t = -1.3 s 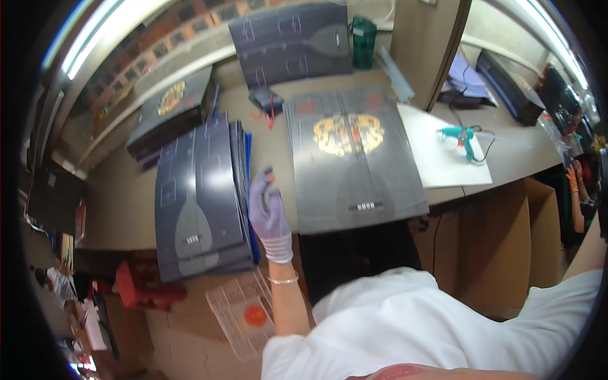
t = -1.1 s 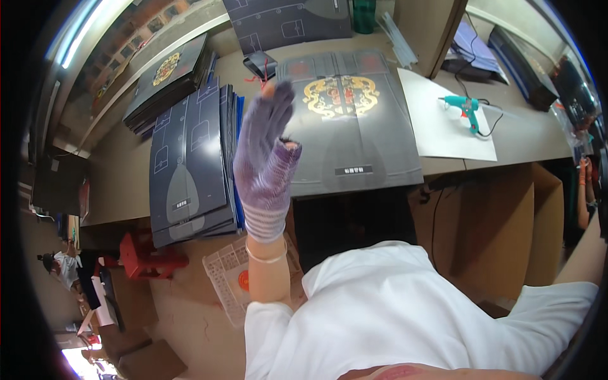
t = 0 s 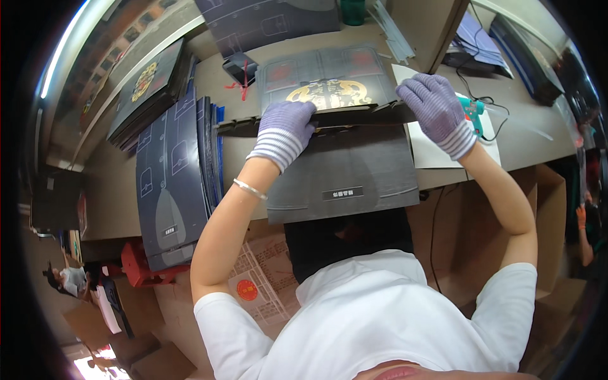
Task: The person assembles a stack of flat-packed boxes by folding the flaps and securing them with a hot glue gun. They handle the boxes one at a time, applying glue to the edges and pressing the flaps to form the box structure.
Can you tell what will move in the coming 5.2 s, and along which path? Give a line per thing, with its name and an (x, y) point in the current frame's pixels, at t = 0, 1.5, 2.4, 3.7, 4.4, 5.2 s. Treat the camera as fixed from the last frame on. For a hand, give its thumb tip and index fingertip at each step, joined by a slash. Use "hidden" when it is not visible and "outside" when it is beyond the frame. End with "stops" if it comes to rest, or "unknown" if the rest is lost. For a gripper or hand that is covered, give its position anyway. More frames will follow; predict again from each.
curved notched black cardboard strip: hidden (332, 132) (342, 150) (343, 147) (344, 149) (337, 154)
left hand: (313, 124)/(307, 110) (313, 131)/(314, 122) (330, 150)/(326, 146) (339, 163)/(329, 134) (312, 155)/(300, 137) (320, 174)/(312, 153)
right hand: (410, 103)/(401, 90) (360, 131)/(351, 118) (358, 150)/(355, 138) (352, 159)/(346, 124) (384, 146)/(376, 131) (341, 165)/(330, 146)

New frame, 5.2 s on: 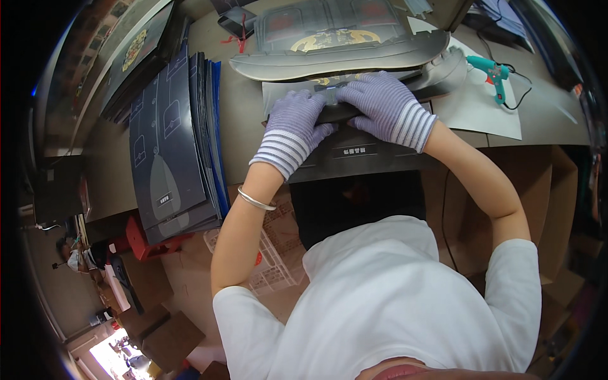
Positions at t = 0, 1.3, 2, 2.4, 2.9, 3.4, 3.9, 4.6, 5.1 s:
curved notched black cardboard strip: (347, 106) (339, 113) (350, 143) (350, 125) (365, 96) (374, 103) (377, 106) (376, 110) (373, 112)
left hand: (328, 128)/(319, 105) (291, 134)/(280, 111) (318, 156)/(315, 132) (286, 136)/(290, 119) (353, 116)/(346, 65) (387, 119)/(389, 87) (399, 115)/(402, 91) (410, 123)/(414, 98) (425, 131)/(430, 100)
right hand: (351, 118)/(339, 97) (325, 126)/(314, 102) (367, 141)/(355, 126) (331, 146)/(315, 119) (402, 113)/(397, 65) (407, 114)/(408, 82) (425, 120)/(428, 78) (444, 128)/(450, 94) (440, 131)/(441, 104)

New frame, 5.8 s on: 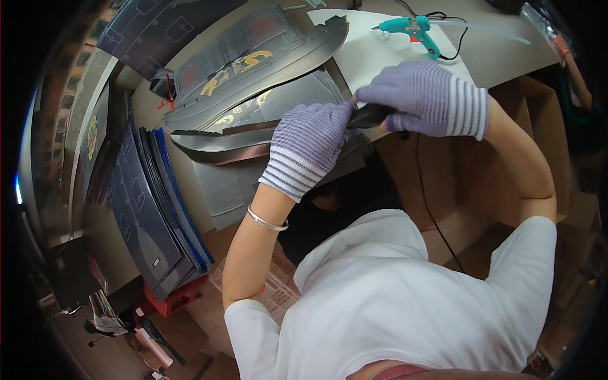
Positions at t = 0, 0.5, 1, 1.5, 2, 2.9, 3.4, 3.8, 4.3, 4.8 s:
stack of curved black cardboard strips: (262, 81) (262, 81) (262, 81) (264, 99) (262, 112) (258, 105) (258, 98) (261, 89) stops
curved notched black cardboard strip: (290, 133) (271, 155) (213, 65) (210, 33) stops
left hand: (344, 132)/(345, 109) (335, 153)/(331, 137) (209, 71)/(209, 60) (208, 31)/(205, 30) (224, 133)/(221, 120) (222, 122)/(219, 115) (217, 121)/(209, 91) (246, 140)/(244, 129) (261, 159)/(255, 148) (260, 177)/(258, 151)
right hand: (381, 119)/(369, 102) (354, 146)/(353, 128) (337, 16)/outside (284, 88)/(271, 60) (275, 93)/(251, 83) (271, 102)/(261, 96) (279, 84)/(263, 80) (291, 106)/(283, 104) (304, 134)/(294, 119) (263, 92)/(252, 74)

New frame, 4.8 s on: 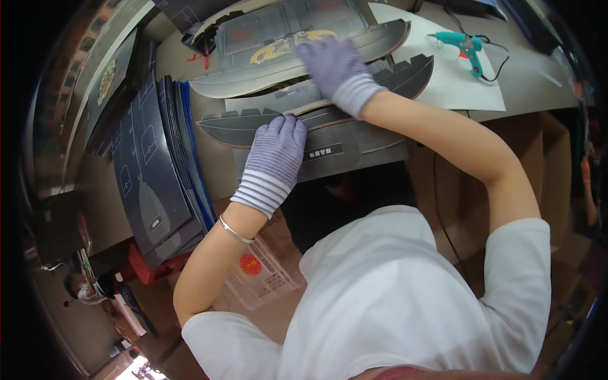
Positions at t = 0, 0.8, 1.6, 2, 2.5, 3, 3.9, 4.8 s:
curved notched black cardboard strip: (321, 115) (337, 113) (334, 108) (332, 115) (321, 134) (311, 130) (338, 131) (326, 110)
left hand: (294, 148)/(298, 121) (327, 117)/(321, 99) (288, 131)/(275, 119) (289, 150)/(278, 129) (272, 156)/(262, 137) (267, 153)/(253, 120) (267, 155)/(261, 125) (325, 121)/(319, 90)
right hand: (313, 65)/(306, 45) (341, 118)/(331, 95) (320, 124)/(312, 102) (310, 133)/(295, 112) (307, 147)/(294, 127) (325, 131)/(314, 112) (327, 145)/(313, 120) (352, 121)/(347, 81)

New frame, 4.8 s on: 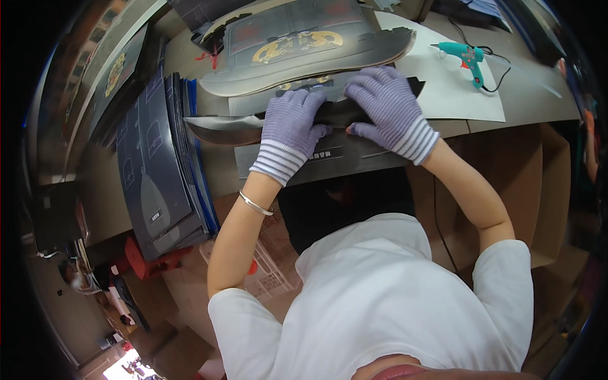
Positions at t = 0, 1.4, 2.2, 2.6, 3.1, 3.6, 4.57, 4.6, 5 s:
stack of curved black cardboard strips: (312, 68) (312, 68) (312, 68) (312, 68) (311, 73) (319, 86) (320, 101) (321, 101) (317, 97)
curved notched black cardboard strip: (328, 116) (329, 128) (295, 91) outside outside stops
left hand: (326, 127)/(322, 95) (368, 135)/(366, 112) (359, 95)/(359, 88) outside (274, 71)/(269, 55) (280, 100)/(278, 91) (290, 107)/(286, 99) (290, 108)/(285, 99) (287, 106)/(280, 95)
right hand: (353, 127)/(350, 88) (398, 131)/(394, 107) (416, 93)/(414, 70) (417, 72)/(413, 49) (365, 71)/(356, 48) (358, 85)/(355, 61) (364, 87)/(346, 77) stops

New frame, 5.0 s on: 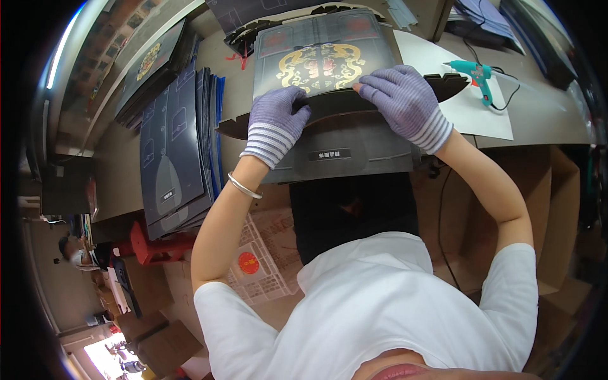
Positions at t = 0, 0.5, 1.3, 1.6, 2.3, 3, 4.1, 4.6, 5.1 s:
stack of curved black cardboard strips: (334, 103) (336, 96) (332, 85) stops
curved notched black cardboard strip: hidden hidden (343, 125) (347, 131) (341, 137) (344, 132) (331, 128) (335, 124) (352, 118)
left hand: (307, 108)/(301, 97) (308, 110)/(303, 101) (323, 120)/(321, 112) (326, 131)/(329, 124) (326, 156)/(325, 134) (335, 142)/(327, 120) (316, 143)/(304, 119) (294, 147)/(287, 126) (282, 152)/(274, 129)
right hand: (374, 96)/(360, 84) (375, 109)/(361, 99) (370, 109)/(363, 102) (361, 137)/(363, 131) (324, 93)/(318, 76) (363, 141)/(358, 113) (345, 133)/(333, 113) (341, 138)/(328, 120) (332, 138)/(314, 120)

